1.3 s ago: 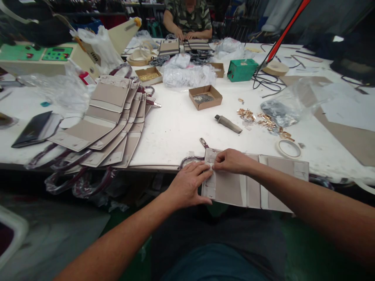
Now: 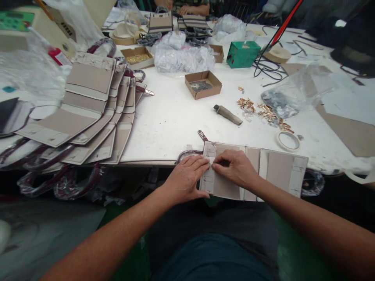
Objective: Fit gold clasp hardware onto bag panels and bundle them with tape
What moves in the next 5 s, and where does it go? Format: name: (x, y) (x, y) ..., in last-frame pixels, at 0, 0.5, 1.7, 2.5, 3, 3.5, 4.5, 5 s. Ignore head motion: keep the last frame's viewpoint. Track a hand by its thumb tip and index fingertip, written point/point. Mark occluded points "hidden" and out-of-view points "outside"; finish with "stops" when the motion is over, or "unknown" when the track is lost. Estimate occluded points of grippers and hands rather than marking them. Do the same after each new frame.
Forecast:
small silver backing plate: hidden hidden hidden hidden hidden (246, 117) (213, 164) (212, 164)
left hand: (211, 198)/(213, 166) (211, 197)/(212, 166) (209, 194)/(211, 166) (199, 185)/(210, 164) (208, 191)/(215, 162) (209, 201)/(213, 166) stops
right hand: (215, 165)/(215, 166) (215, 164)/(217, 166) (214, 164)/(217, 166) (233, 148)/(232, 149) (246, 117)/(244, 119) (246, 119)/(247, 118) (217, 166)/(218, 168) (218, 164)/(218, 167)

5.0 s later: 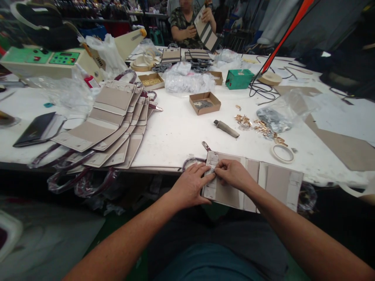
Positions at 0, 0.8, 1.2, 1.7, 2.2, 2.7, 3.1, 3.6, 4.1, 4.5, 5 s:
small silver backing plate: hidden hidden hidden hidden hidden hidden hidden (257, 132) (242, 135) (211, 155) (212, 156)
left hand: (211, 205)/(216, 174) (212, 202)/(215, 177) (210, 180)/(211, 168) (210, 158)/(213, 157) (212, 150)/(211, 152) (208, 162)/(212, 153) (207, 163)/(212, 155) (205, 162)/(210, 155) (208, 165)/(210, 156) stops
right hand: (217, 172)/(217, 174) (215, 171)/(215, 170) (216, 169)/(214, 170) (220, 159)/(219, 162) (218, 152)/(217, 155) (218, 159)/(216, 161) (216, 161)/(212, 159) (260, 132)/(257, 134) (245, 138)/(243, 141) (214, 157)/(213, 160) (216, 158)/(216, 159)

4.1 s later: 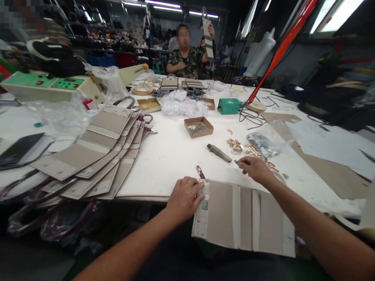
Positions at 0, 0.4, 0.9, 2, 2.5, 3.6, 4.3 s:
gray tape-wrapped metal tool: (219, 153) (219, 153) (219, 153) (217, 151) (237, 176) (208, 177) hidden
small silver backing plate: (236, 162) (205, 184) (206, 184) (207, 185) (208, 185) hidden (208, 188)
left hand: (203, 196)/(205, 185) (204, 197)/(205, 185) (203, 193)/(204, 183) (206, 186)/(200, 184) (205, 186)/(202, 184) (206, 185)/(202, 187) (204, 189)/(202, 180)
right hand: (239, 165)/(237, 167) (209, 186)/(208, 190) (211, 186)/(211, 187) (215, 152)/(215, 147) (239, 161)/(241, 172) (199, 172)/(206, 182) unknown

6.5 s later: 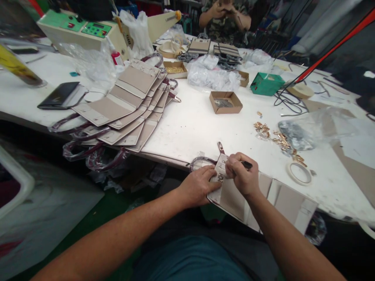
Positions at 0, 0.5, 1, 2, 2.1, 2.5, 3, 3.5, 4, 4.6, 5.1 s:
burgundy and beige bag panel with handles: (261, 197) (258, 208) (286, 244) (223, 246) (228, 243) (258, 246) (231, 196) (224, 212) (205, 189) (200, 181) (197, 174)
gray tape-wrapped metal tool: (237, 169) (241, 166) outside outside outside (340, 269) (277, 212) hidden hidden (243, 236) (279, 226)
left hand: (218, 197)/(220, 185) (211, 197)/(202, 181) (261, 250)/(271, 234) (227, 181)/(221, 169) (225, 170)/(216, 168) (225, 180)/(211, 156) (217, 169)/(206, 174) (259, 154)/(218, 151) (246, 176)/(239, 170) (234, 209)/(233, 177) (224, 207)/(234, 177)
right hand: (230, 159)/(231, 172) (228, 167)/(234, 156) (365, 261)/(327, 204) outside outside (296, 250)/(281, 219) (259, 183)/(262, 192) (267, 219)/(246, 205) (244, 220)/(232, 209) (241, 205)/(236, 220) (273, 210)/(272, 231)

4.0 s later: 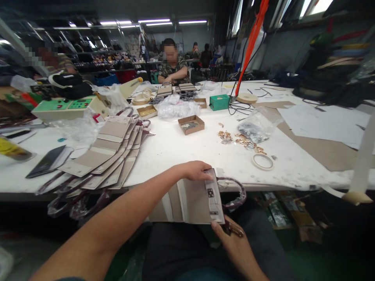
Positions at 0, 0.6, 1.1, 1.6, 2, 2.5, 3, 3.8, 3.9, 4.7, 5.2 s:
burgundy and beige bag panel with handles: (182, 203) (180, 198) (176, 193) (175, 193) (174, 192) (174, 192) (172, 192) (173, 192) (174, 192) (171, 194) (171, 193)
gray tape-wrapped metal tool: hidden (226, 239) (232, 212) (218, 173) (209, 171) (198, 172) (222, 164) (219, 171) (220, 170) (218, 171) hidden
left hand: (213, 180)/(209, 177) (212, 214)/(207, 185) (205, 216)/(208, 184) (206, 216)/(210, 187) (205, 216)/(210, 186) (204, 216)/(208, 190) (207, 215)/(206, 182) (210, 188)/(205, 169) (210, 188)/(205, 169) (207, 189)/(204, 169) (208, 190)/(203, 168)
right hand: (215, 220)/(211, 215) (219, 208)/(220, 225) (223, 200)/(232, 220) (225, 156)/(227, 168) (204, 162)/(211, 173) (191, 169)/(199, 179) (208, 163)/(213, 172) (211, 168)/(213, 170) (211, 168)/(213, 171) (210, 165)/(212, 166) (236, 143)/(237, 145)

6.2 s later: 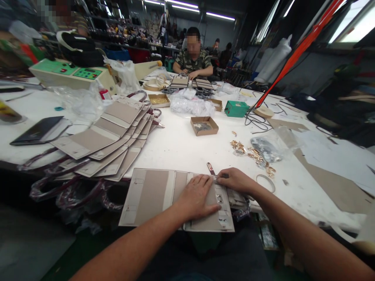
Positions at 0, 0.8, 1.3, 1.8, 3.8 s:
left hand: (220, 209)/(215, 180) (220, 208)/(216, 181) (212, 181)/(209, 176) stops
right hand: (219, 180)/(218, 183) (218, 179)/(219, 181) (219, 181)/(220, 181) (225, 171)/(228, 176) (225, 157)/(228, 173)

